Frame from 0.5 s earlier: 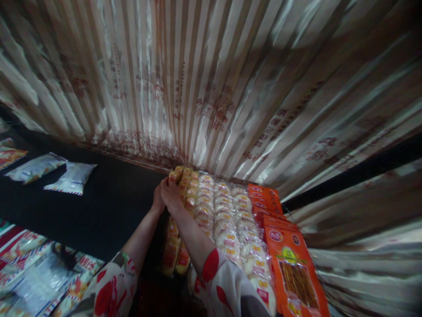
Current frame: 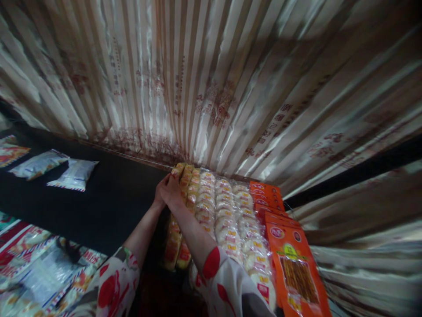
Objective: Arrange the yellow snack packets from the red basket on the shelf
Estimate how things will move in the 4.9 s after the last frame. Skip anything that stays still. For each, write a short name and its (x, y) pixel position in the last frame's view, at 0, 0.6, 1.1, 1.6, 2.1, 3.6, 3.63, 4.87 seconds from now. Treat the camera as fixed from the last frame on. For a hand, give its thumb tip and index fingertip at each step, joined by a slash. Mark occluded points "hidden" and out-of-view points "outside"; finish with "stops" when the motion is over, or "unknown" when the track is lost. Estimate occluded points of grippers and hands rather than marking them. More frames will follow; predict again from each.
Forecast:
right hand: (161, 182)/(160, 176) (172, 180)/(168, 176) (176, 182)/(173, 179) (177, 182)/(175, 180) (177, 182)/(174, 180) (192, 193)/(191, 186) (192, 193)/(191, 186) (182, 177)/(181, 178)

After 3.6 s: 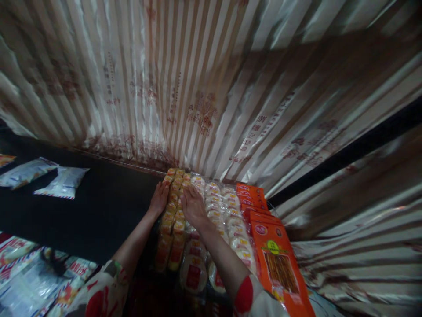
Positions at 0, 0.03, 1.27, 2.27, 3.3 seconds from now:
yellow snack packet with red label: (167, 180) (168, 180) (167, 181) (167, 180) (165, 188)
left hand: (167, 187)/(168, 183) (167, 187)/(168, 183) (162, 182)/(166, 182) (163, 185)/(166, 184) (155, 213)/(157, 205)
right hand: (183, 196)/(183, 189) (183, 196)/(183, 190) (173, 181)/(172, 182) (169, 185)/(167, 183) (176, 205)/(173, 200)

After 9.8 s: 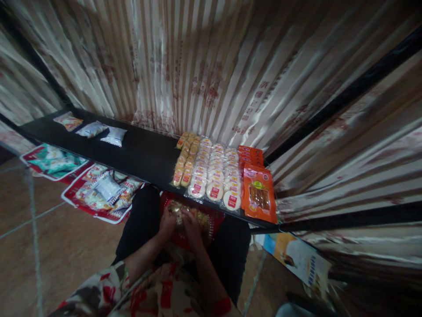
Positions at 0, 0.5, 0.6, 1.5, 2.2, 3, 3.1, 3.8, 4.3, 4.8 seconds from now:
yellow snack packet with red label: hidden (181, 215) (181, 215) (185, 213) (187, 210) (185, 209) (184, 208) (179, 206) (176, 202) (173, 198)
right hand: (183, 213)/(180, 211) (179, 221)/(181, 209) (179, 222)/(181, 209) (192, 210)/(190, 210) (196, 207)/(191, 204) (192, 205)/(190, 199) (192, 205)/(191, 198) (186, 212)/(185, 208) (181, 211)/(183, 207) (178, 207)/(181, 204)

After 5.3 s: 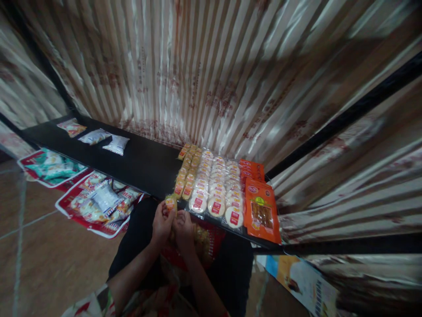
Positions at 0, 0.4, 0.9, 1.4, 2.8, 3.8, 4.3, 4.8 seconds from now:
yellow snack packet with red label: (169, 205) (167, 199) (165, 191) (165, 179) (176, 155) (182, 155) stops
left hand: (174, 208)/(168, 202) (171, 205)/(163, 197) (169, 197)/(161, 189) (168, 185)/(161, 177) (176, 162)/(172, 156) (181, 161)/(179, 155) stops
right hand: (173, 216)/(176, 215) (171, 211)/(172, 209) (170, 206)/(168, 201) (172, 190)/(167, 186) (176, 169)/(173, 161) (187, 164)/(188, 158) stops

